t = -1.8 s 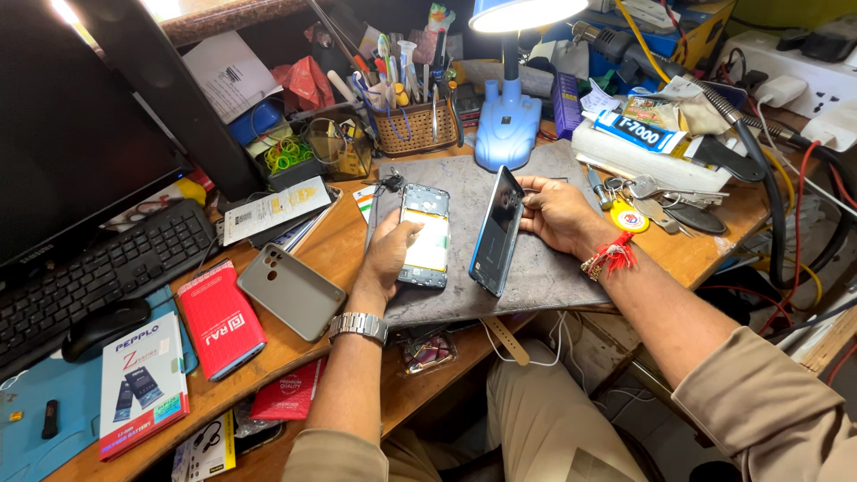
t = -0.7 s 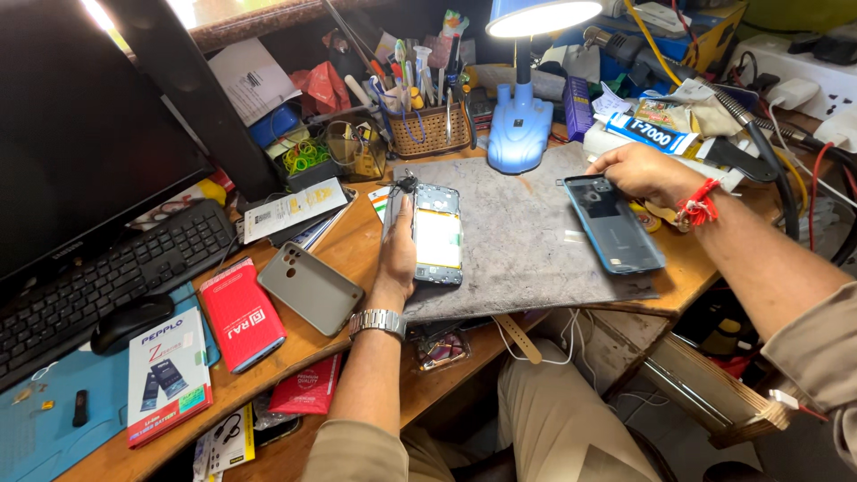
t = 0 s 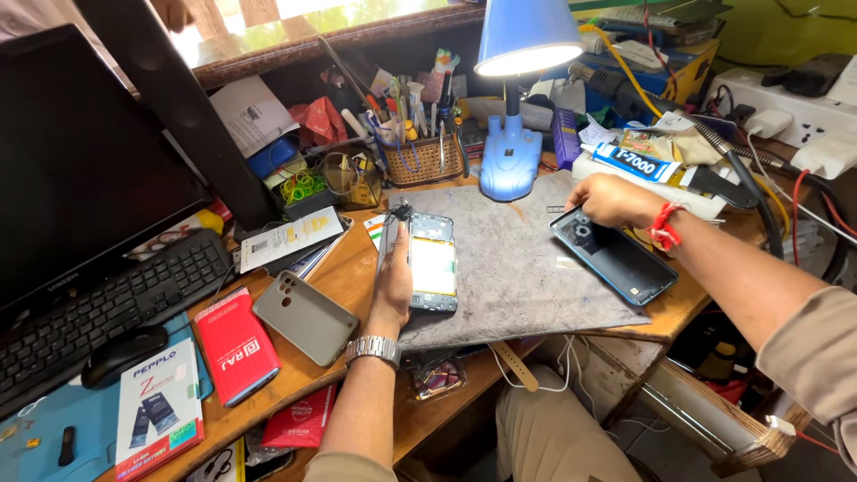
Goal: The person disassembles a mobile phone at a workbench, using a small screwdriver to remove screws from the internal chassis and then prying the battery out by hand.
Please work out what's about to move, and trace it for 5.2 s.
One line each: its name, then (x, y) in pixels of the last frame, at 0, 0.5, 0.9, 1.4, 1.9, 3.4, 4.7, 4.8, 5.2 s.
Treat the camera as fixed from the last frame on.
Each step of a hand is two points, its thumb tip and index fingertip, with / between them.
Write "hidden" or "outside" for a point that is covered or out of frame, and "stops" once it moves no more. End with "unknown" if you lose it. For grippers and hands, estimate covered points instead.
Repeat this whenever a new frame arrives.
opened smartphone with exposed battery: (433, 262) (433, 264) (434, 262) (480, 242) (481, 276) stops
small black screwdriver: hidden hidden hidden hidden hidden hidden (460, 227) (461, 229) (447, 240)
left hand: (398, 228)/(422, 226) (389, 227)/(415, 221) (359, 234)/(438, 227) (354, 237)/(404, 225) (434, 240)/(422, 229) (429, 271)/(426, 259) stops
right hand: (592, 212)/(570, 215) (503, 226)/(507, 199) (401, 264)/(456, 210) (476, 266)/(459, 206) (530, 252)/(523, 226) (594, 152)/(595, 147) (458, 214)/(449, 197) (457, 214)/(449, 198) (446, 230)/(424, 213)

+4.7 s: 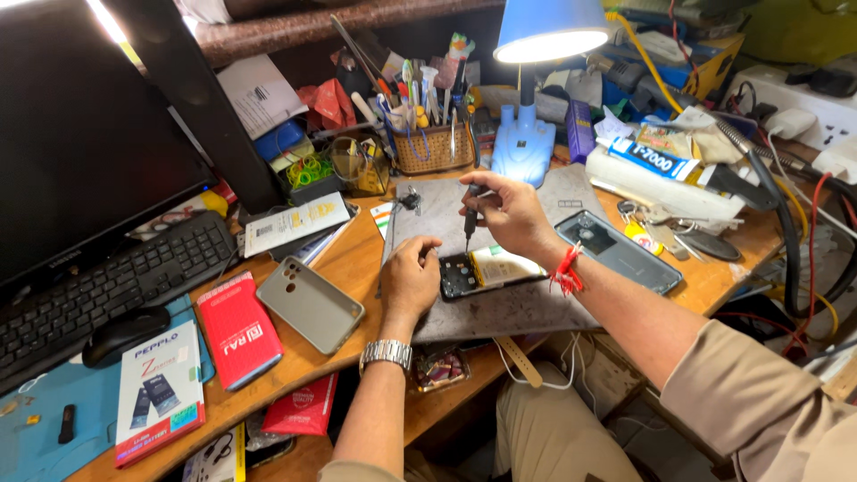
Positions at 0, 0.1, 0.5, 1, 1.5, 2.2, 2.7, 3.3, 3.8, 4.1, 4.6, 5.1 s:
small black screwdriver: (471, 217) (472, 219) (458, 229) (458, 222) (461, 222) (462, 218) (464, 219) (455, 214) (468, 215) (465, 220) stops
left hand: (433, 254)/(437, 247) (435, 253)/(438, 246) (438, 256)/(439, 249) (444, 254)/(443, 248) (447, 252)/(445, 248) (442, 251)/(444, 245) (441, 251)/(442, 244) (457, 257)/(449, 252) (445, 251)/(441, 251) stops
right hand: (470, 204)/(461, 186) (468, 204)/(461, 187) (457, 219)/(436, 201) (447, 216)/(437, 200) (448, 214)/(440, 196) (456, 205)/(446, 185) (456, 209)/(450, 186) (459, 196)/(453, 174) (467, 199)/(461, 181) (463, 206)/(457, 188) (451, 217)/(437, 200) (452, 211)/(441, 194)

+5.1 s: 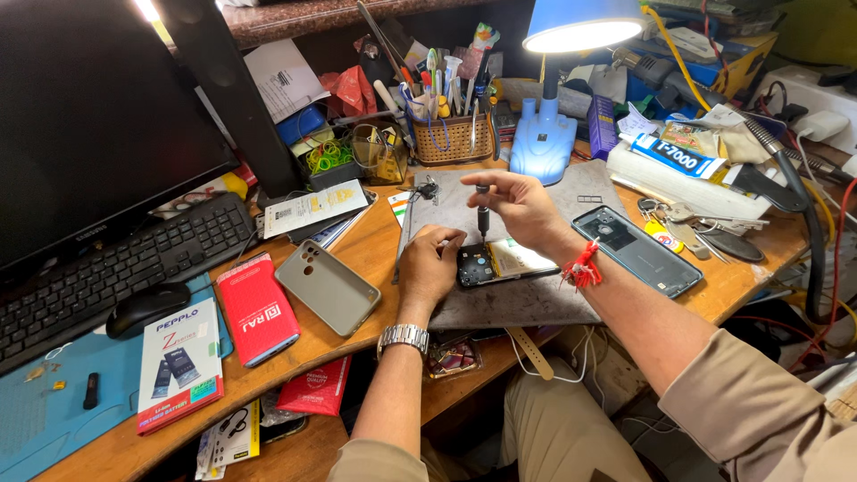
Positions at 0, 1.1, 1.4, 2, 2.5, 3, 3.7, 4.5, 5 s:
small black screwdriver: (482, 216) (484, 215) (482, 204) (495, 220) (485, 232) (489, 234) (488, 228) (490, 223) (509, 216)
left hand: (460, 239)/(461, 236) (470, 243)/(466, 241) (475, 245)/(470, 241) (473, 243)/(464, 244) (467, 241)/(459, 245) (466, 238)/(459, 242) (465, 241)/(462, 242) (479, 256)/(474, 251) (475, 248)/(464, 253)
right hand: (473, 203)/(462, 185) (480, 201)/(476, 181) (486, 185)/(479, 163) (497, 202)/(490, 185) (474, 224)/(466, 201) (480, 221)/(469, 206) (485, 217)/(475, 196) (490, 211)/(483, 187) (513, 199)/(511, 178)

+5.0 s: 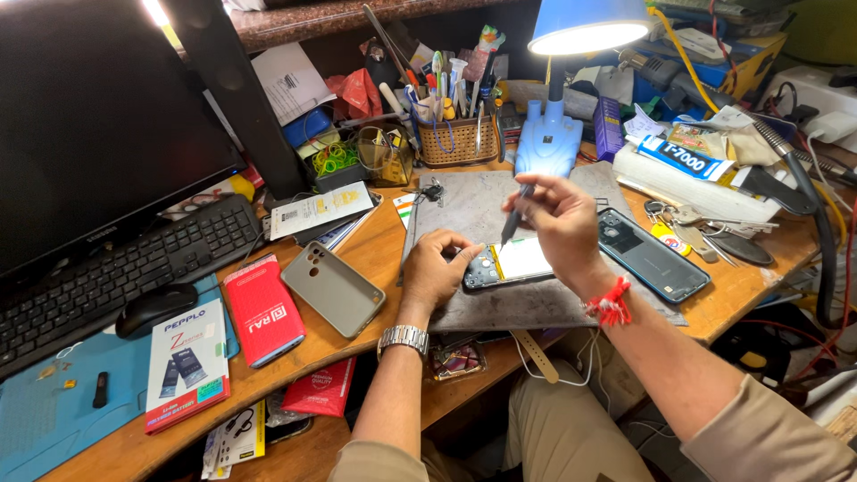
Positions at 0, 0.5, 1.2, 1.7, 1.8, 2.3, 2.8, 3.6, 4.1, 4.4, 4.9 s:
small black screwdriver: (514, 218) (505, 242) (499, 252) (497, 252) (498, 249) (504, 247) (498, 226) (490, 247) (480, 258) stops
right hand: (518, 201)/(517, 181) (508, 225)/(502, 206) (495, 245)/(483, 226) (492, 243)/(483, 219) (491, 237)/(482, 217) (496, 241)/(488, 215) (503, 210)/(495, 179) (493, 227)/(486, 211) (480, 245)/(467, 229) (482, 245)/(468, 226) (482, 240)/(469, 220)

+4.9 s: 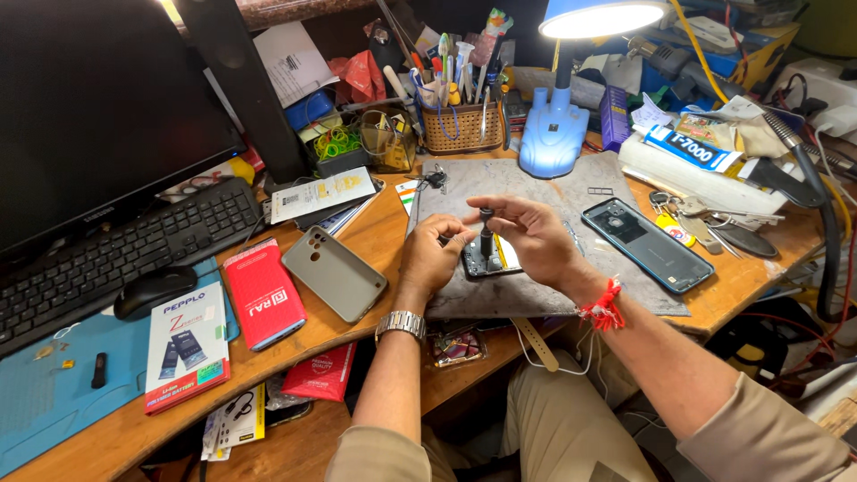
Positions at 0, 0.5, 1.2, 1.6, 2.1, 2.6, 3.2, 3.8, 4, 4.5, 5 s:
small black screwdriver: (486, 240) (488, 238) (497, 199) (508, 194) (485, 232) (482, 230) (478, 228) (486, 230) (482, 233) (485, 226) (496, 194)
left hand: (471, 235)/(465, 237) (470, 235)/(464, 237) (479, 241)/(475, 238) (474, 238)/(469, 238) (454, 217)/(453, 230) (453, 235)/(456, 237) (464, 232)/(465, 234) (470, 225)/(465, 233) (469, 223)/(466, 233) (474, 223)/(471, 228) (480, 233)/(477, 230)
right hand: (485, 228)/(472, 207) (485, 229)/(479, 204) (505, 180)/(503, 152) (515, 174)/(517, 153) (485, 213)/(482, 195) (463, 231)/(446, 224) (471, 214)/(460, 199) (474, 218)/(466, 197) (483, 215)/(473, 196) (484, 214)/(472, 191) (499, 175)/(495, 144)

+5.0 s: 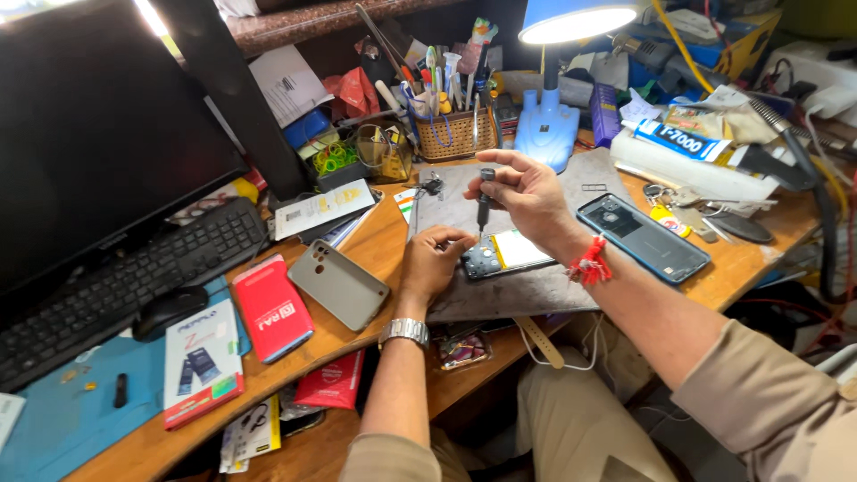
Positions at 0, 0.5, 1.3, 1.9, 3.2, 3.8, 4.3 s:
small black screwdriver: (483, 205) (480, 191) (469, 206) (466, 209) (460, 208) (463, 201) (471, 209)
left hand: (473, 242)/(471, 239) (454, 220)/(446, 230) (450, 220)/(446, 225) (460, 235)/(457, 232) (464, 234)/(461, 233) (465, 235)/(460, 233) (449, 227)/(446, 226)
right hand: (485, 187)/(479, 158) (482, 168)/(480, 148) (464, 190)/(458, 172) (456, 198)/(447, 180) (448, 198)/(439, 178) (456, 184)/(448, 164) (468, 191)/(465, 172)

